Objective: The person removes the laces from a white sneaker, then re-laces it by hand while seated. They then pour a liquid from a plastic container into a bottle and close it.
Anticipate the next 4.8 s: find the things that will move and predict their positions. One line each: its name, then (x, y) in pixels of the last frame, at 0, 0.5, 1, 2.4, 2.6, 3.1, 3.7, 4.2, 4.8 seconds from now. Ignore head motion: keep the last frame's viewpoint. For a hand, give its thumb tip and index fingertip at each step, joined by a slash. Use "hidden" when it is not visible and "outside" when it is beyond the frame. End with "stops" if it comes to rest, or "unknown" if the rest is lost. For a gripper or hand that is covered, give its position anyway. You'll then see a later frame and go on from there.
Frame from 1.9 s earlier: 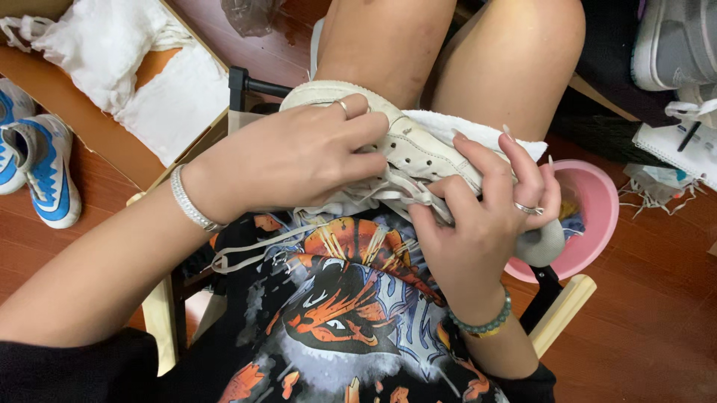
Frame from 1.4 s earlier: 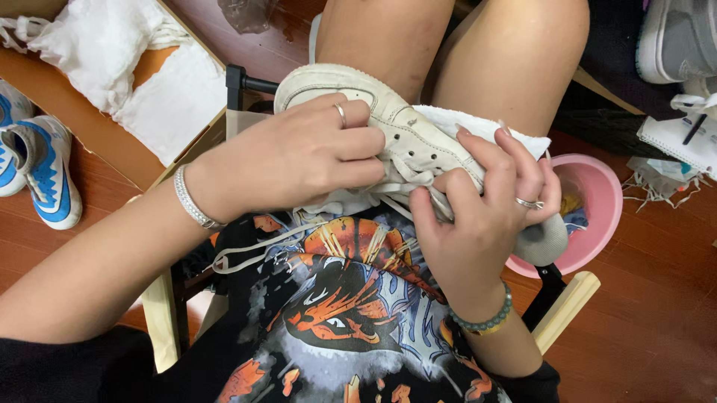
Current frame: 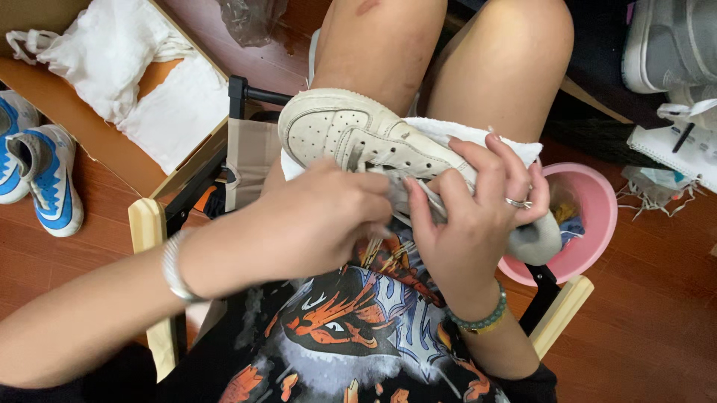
dirty white sneaker: (414, 162) (412, 163) (415, 163) (423, 181) (425, 181) (424, 177) (422, 179) (419, 177) (422, 172)
white shoelace: (381, 190) (369, 207) (370, 204) (359, 200) (366, 199) (363, 214) (377, 202) (358, 216) (367, 253)
left hand: (379, 241)/(373, 233) (356, 304)/(368, 297) (378, 311)/(405, 294) (355, 228)/(378, 192) (353, 227)/(371, 200) (267, 397)/(243, 383) (363, 212)/(352, 201) (350, 368)/(336, 344) (374, 181)/(375, 154)
right hand: (409, 183)/(439, 198) (410, 174)/(439, 190) (410, 175)/(439, 189) (415, 200)/(434, 205) (413, 197)/(432, 200) (421, 189)/(442, 200) (416, 192)/(438, 201) (414, 189)/(440, 202) (411, 189)/(436, 197)

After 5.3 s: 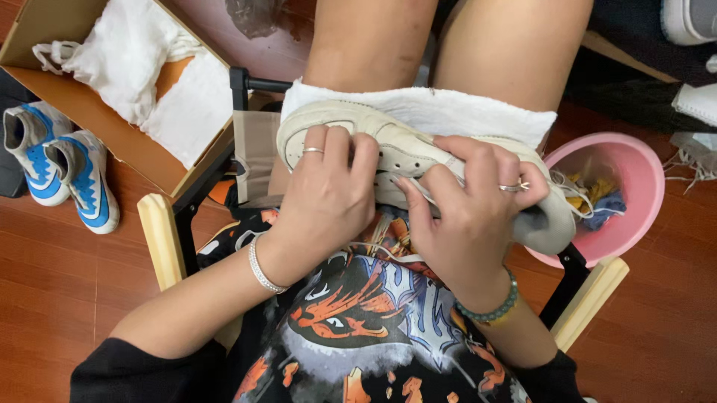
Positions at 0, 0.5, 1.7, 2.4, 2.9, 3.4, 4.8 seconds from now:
white shoelace: (370, 244) (372, 242) (353, 199) (312, 169) (330, 135) (345, 174) (317, 97)
left hand: (362, 176)/(363, 149) (354, 176)/(350, 157) (350, 229)/(340, 236) (334, 176)/(289, 82) (346, 175)/(357, 150) (357, 208)/(342, 189) (296, 156)/(326, 115)

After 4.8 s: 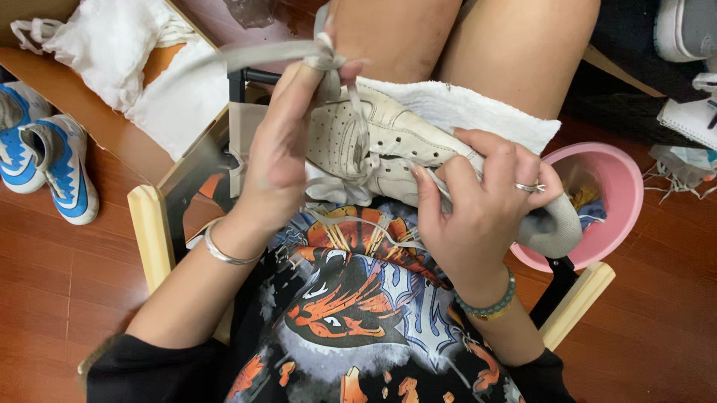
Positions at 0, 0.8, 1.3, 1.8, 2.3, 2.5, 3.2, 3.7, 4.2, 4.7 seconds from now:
dirty white sneaker: (421, 157) (423, 167) (424, 162) (425, 156) (419, 161) (415, 156) (479, 197) (459, 194) (394, 183) (389, 185)
white shoelace: (342, 84) (399, 276) (401, 263) (400, 245) (393, 217) (389, 210) (346, 258) (405, 236) (387, 297) (379, 180)
left hand: (322, 143)/(345, 104) (367, 372)/(391, 363) (371, 170)/(354, 135) (355, 144)/(337, 108) (355, 159)/(341, 154) (353, 158)/(348, 157) (434, 286)/(407, 247) (381, 205)/(400, 159) (357, 165)/(378, 126) (369, 195)/(383, 181)
right hand: (415, 171)/(444, 186) (417, 180)/(440, 181) (420, 175)/(443, 183) (421, 170)/(443, 177) (415, 175)/(439, 177) (417, 176)/(441, 178) (367, 183)/(366, 147) (384, 254)/(375, 260) (369, 341)/(384, 321) (361, 208)/(376, 126)

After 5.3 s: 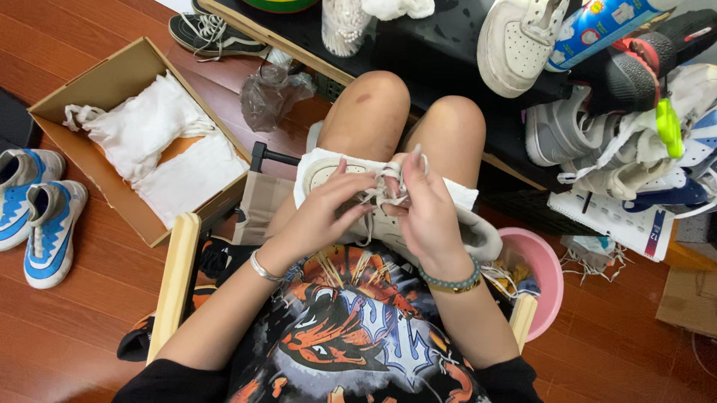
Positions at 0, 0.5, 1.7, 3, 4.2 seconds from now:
dirty white sneaker: (392, 215) (405, 211) (381, 193) stops
white shoelace: (388, 188) (476, 284) (471, 57) outside outside
left hand: (367, 210)/(375, 185) (361, 206)/(369, 202) (427, 63)/(435, 81) outside outside
right hand: (419, 152)/(399, 180) (596, 266)/(535, 268) (614, 34)/(524, 57) outside unknown

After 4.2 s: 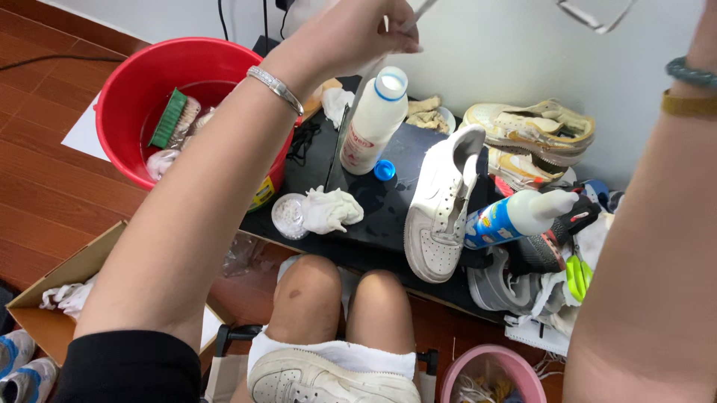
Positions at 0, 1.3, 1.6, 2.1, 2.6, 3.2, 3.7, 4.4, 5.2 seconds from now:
white shoelace: (417, 16) (405, 74) (382, 69) (403, 68) (397, 75) (392, 75) (398, 77) (385, 76) (374, 68)
left hand: (424, 43)/(403, 41) (384, 77)/(374, 59) (347, 81)/(374, 41) (385, 76)/(391, 69) (387, 75)/(404, 46) (350, 111)/(362, 76) (377, 75)/(374, 69) (366, 79)/(377, 59) (358, 62)/(352, 58)

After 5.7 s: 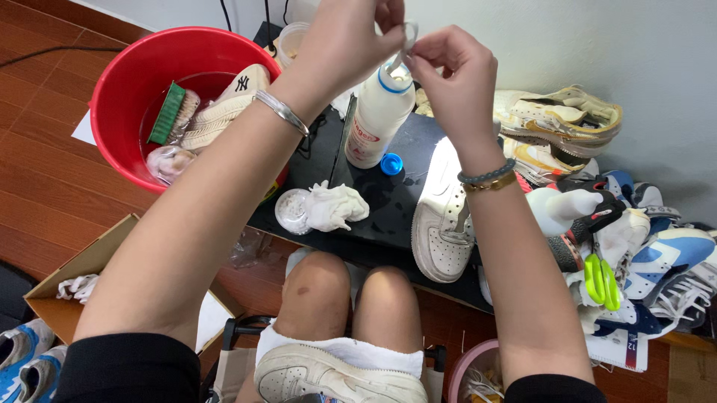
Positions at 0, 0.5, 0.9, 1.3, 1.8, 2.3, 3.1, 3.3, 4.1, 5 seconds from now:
white shoelace: (403, 50) (394, 70) (390, 59) (385, 62) (391, 65) (401, 70) (416, 81) (418, 88) (427, 114) (421, 148)
white plastic bottle with blue neck ring: (379, 118) (379, 118) (379, 118) (379, 118) (379, 118) (379, 118) (390, 115) (395, 116) (403, 138) (403, 165)
clear plastic container: (294, 43) (294, 43) (294, 43) (294, 43) (294, 43) (294, 43) (293, 49) (296, 51) (339, 38) (379, 56)
left hand: (404, 34)/(395, 28) (383, 71)/(397, 71) (332, 31)/(349, 18) (336, 60)/(359, 31) (377, 51)/(382, 49) (391, 53)/(398, 50) (328, 82)/(275, 68) (330, 77)/(267, 68) (367, 74)/(310, 44) (376, 127)/(332, 40)
right hand: (407, 55)/(410, 48) (436, 48)/(428, 43) (405, 66)/(402, 59) (411, 82)/(397, 81) (437, 33)/(422, 37) (408, 80)/(436, 20) (373, 130)/(414, 84) (377, 135)/(413, 88) (386, 155)/(417, 112) (380, 183)/(416, 140)

